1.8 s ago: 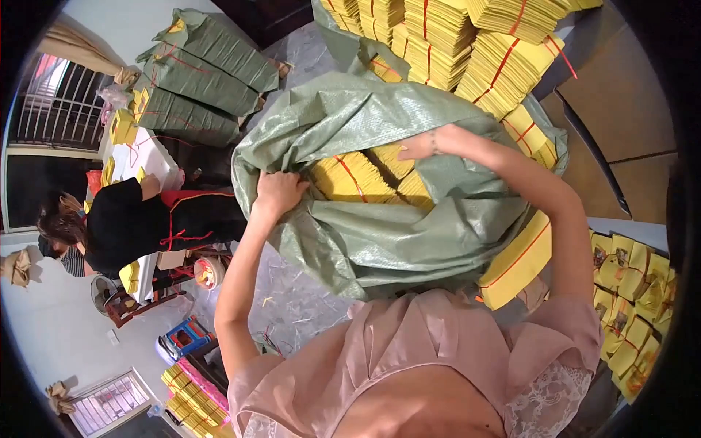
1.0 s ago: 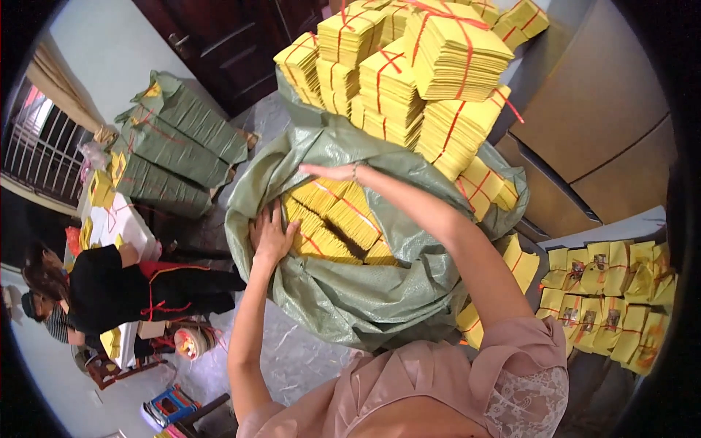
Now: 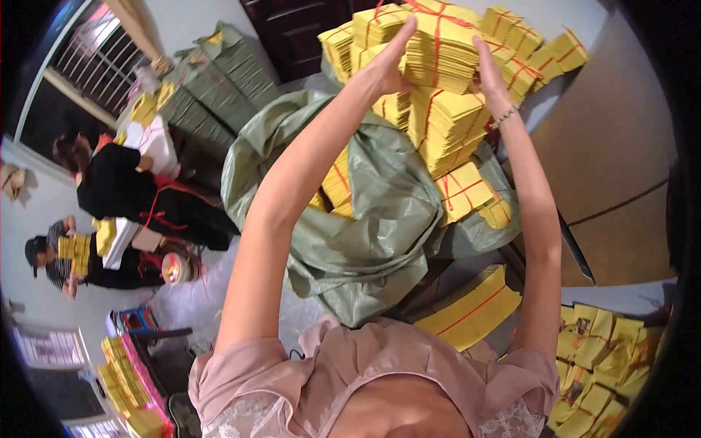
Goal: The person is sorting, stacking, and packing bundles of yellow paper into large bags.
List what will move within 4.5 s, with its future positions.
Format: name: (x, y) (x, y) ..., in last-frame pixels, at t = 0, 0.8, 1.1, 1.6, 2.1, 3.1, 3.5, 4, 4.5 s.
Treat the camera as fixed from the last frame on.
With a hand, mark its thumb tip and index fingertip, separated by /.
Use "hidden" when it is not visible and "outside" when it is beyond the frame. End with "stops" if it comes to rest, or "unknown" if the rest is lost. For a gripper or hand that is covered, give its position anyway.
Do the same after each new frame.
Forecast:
green woven sack: (345, 214) (345, 214) (345, 214) (332, 224) (347, 221) (338, 222) (331, 212) stops
yellow paper bundle with red tie: (440, 46) (309, 177) (320, 181) (329, 159) (302, 150) (306, 124) (306, 118) stops
yellow paper bundle with red tie: (451, 118) (451, 118) (451, 118) (451, 118) (451, 118) (451, 118) (451, 118) (450, 102) (447, 130)
left hand: (417, 17)/(417, 35) (286, 158)/(316, 163) (303, 176)/(315, 195) (293, 153)/(289, 107) (288, 126)/(289, 122) (276, 108)/(274, 93) (335, 145)/(330, 122) (434, 101)/(419, 112) (418, 127)/(410, 121)
right hand: (469, 37)/(462, 44) (313, 193)/(306, 135) (336, 213)/(305, 148) (357, 177)/(313, 123) (332, 158)/(287, 118) (333, 130)/(283, 99) (364, 122)/(355, 102) (496, 86)/(498, 88) (498, 132)/(492, 109)

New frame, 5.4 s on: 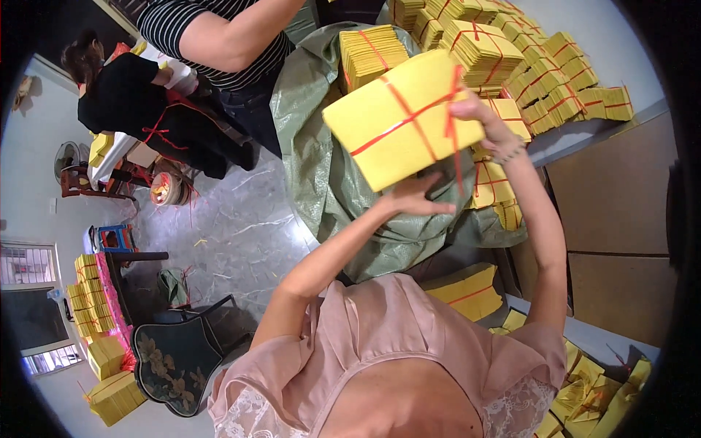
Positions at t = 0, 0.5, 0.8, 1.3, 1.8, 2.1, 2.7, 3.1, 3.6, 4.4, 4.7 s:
green woven sack: (367, 192) (365, 180) (383, 189) (383, 189) (383, 189) (383, 189) (383, 189) (383, 189) (358, 190) (350, 211) (350, 199)
yellow paper bundle with red tie: (403, 118) (402, 121) (389, 119) (392, 130) stops
yellow paper bundle with red tie: hidden hidden (382, 19) (382, 19) outside outside (419, 16) (515, 126) (499, 200) (321, 185) (293, 150)
left hand: (448, 213)/(439, 173) (444, 238)/(442, 190) (381, 154)/(385, 166) (364, 150)/(371, 147) (419, 80)/(404, 43) outside outside (492, 190)/(415, 74) (400, 192)/(386, 156) (372, 260)/(364, 212) (366, 258)/(341, 220)
right hand: (452, 109)/(439, 83) (423, 138)/(406, 82) (409, 134)/(382, 86) (442, 126)/(443, 99) outside outside outside (609, 141)/(569, 111) (566, 201)/(536, 170) (342, 211)/(325, 115) (317, 166)/(257, 115)

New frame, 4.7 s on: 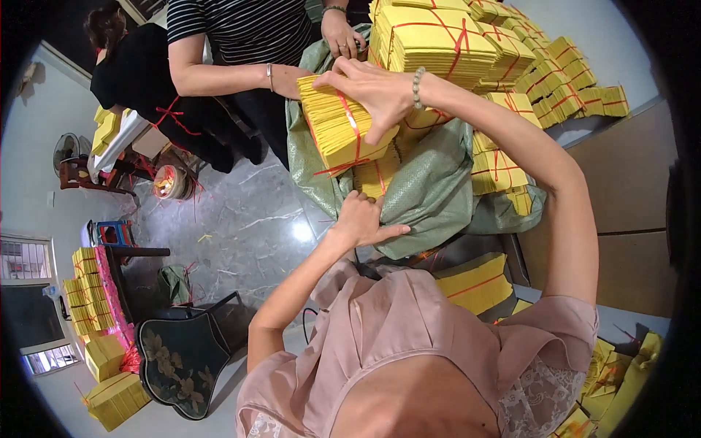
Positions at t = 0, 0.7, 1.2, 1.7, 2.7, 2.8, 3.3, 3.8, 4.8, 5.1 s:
green woven sack: (389, 175) (376, 168) (372, 178) (372, 153) (411, 153) (411, 153) (411, 153) (377, 173) (371, 161) (374, 156)
yellow paper bundle with red tie: (345, 120) (365, 105) (351, 96) (350, 61) (350, 47) stops
yellow paper bundle with red tie: (433, 46) (433, 46) (433, 46) (433, 46) (440, 47) (449, 52) (475, 118) (383, 106) (374, 105) (366, 101)
left hand: (406, 232)/(377, 198) (361, 161)/(351, 138) (369, 146)/(349, 129) (364, 105)/(342, 94) (398, 43)/(387, 40) (411, 60)/(372, 44) (450, 146)/(395, 111) (383, 170)/(378, 161) (405, 195)/(364, 213) (422, 201)/(387, 216)
right hand: (371, 135)/(318, 81) (388, 124)/(330, 72) (379, 103)/(323, 60) (350, 72)/(322, 36) (482, 41)/(463, 45) (501, 55)/(477, 50) (524, 112)/(490, 87) (407, 93)/(377, 39) (391, 117)/(343, 76) (381, 116)/(335, 72)

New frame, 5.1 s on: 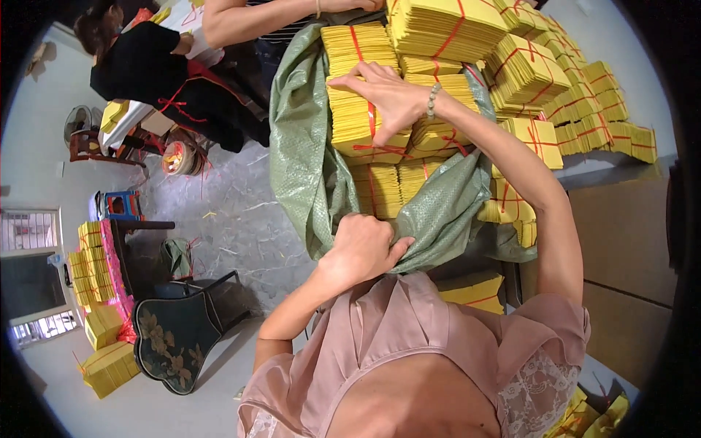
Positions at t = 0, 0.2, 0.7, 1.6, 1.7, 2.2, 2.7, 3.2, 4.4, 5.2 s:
green woven sack: (372, 175) (381, 169) (382, 175) (382, 175) (382, 175) (382, 175) (382, 175) (338, 198) (394, 200) (387, 203)
yellow paper bundle with red tie: (531, 145) (531, 145) (531, 145) (537, 151) (548, 151) (552, 164) (542, 214) (457, 229) (409, 257) (398, 257)
left hand: (410, 242)/(372, 250) (416, 240)/(383, 240) (412, 64)/(404, 58) (512, 156)/(488, 115) (522, 169)/(492, 133) (535, 162)/(501, 147) (480, 207)/(474, 188) (442, 302)/(444, 251) (428, 327)/(438, 309) (414, 326)/(414, 310)
right hand: (382, 136)/(335, 82) (382, 145)/(346, 84) (515, 59)/(513, 56) (544, 145)/(531, 146) (543, 143)/(529, 143) (566, 170)/(558, 149) (582, 216)/(558, 175) (508, 169)/(478, 124) (415, 276)/(379, 215) (402, 276)/(365, 233)

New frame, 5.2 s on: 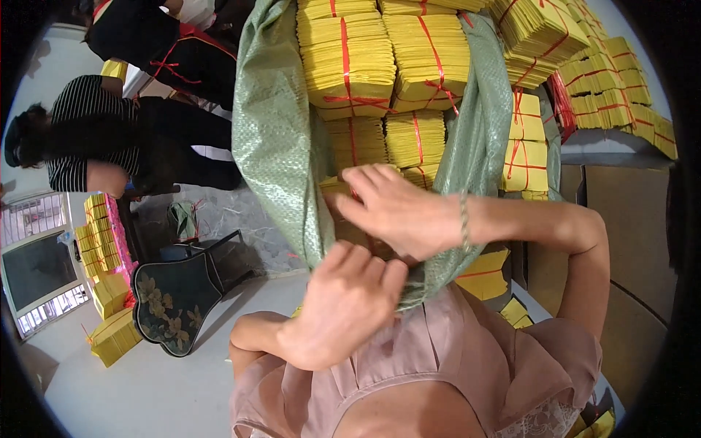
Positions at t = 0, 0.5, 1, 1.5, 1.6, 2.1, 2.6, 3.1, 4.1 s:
green woven sack: (370, 153) (373, 150) (376, 151) (366, 141) (363, 151) (358, 153) (360, 121) (365, 132) (365, 132)
yellow paper bundle with red tie: (356, 214) (374, 214) stops
left hand: (384, 299)/(383, 280) (365, 313)/(377, 288) (345, 302)/(305, 223) (358, 207)/(328, 182) (354, 200)/(334, 183) (322, 182)/(317, 151) (285, 214)/(283, 181) (221, 195)/(187, 175) outside
right hand: (380, 237)/(333, 185) (388, 215)/(401, 181) (376, 194)/(397, 175) (353, 189)/(337, 189) (351, 197)/(336, 197) (374, 227)/(357, 216) (399, 228)/(358, 180) (460, 14)/(463, 6) outside

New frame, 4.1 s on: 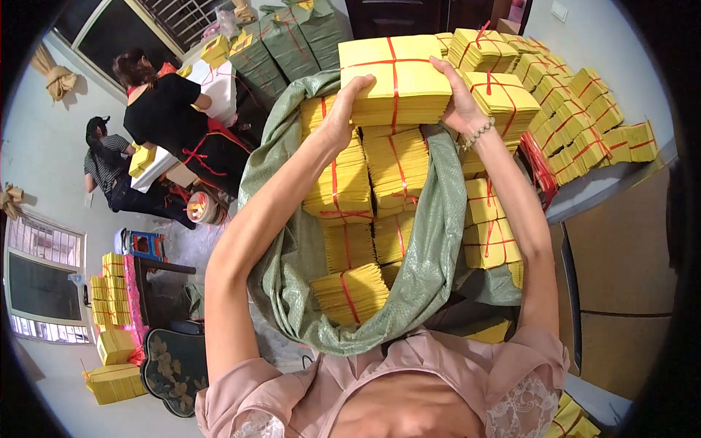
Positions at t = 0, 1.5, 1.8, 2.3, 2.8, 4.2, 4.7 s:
green woven sack: (350, 224) (350, 224) (350, 224) (350, 224) (350, 224) (376, 227) (374, 208)
yellow paper bundle with red tie: (394, 80) (348, 223) (347, 227) (336, 243) (332, 252) (339, 233) (339, 233)
left hand: (369, 77)/(371, 84) (359, 324)/(366, 287) (362, 335)/(376, 293) (356, 327)/(376, 285) (351, 319)/(372, 285) (414, 271)/(416, 254) (434, 260)/(446, 246)
right hand: (434, 58)/(413, 66) (369, 212)/(319, 159) (369, 224)/(316, 166) (377, 266)/(314, 217) (360, 276)/(314, 232) (470, 260)/(478, 266) (513, 206)/(511, 201)

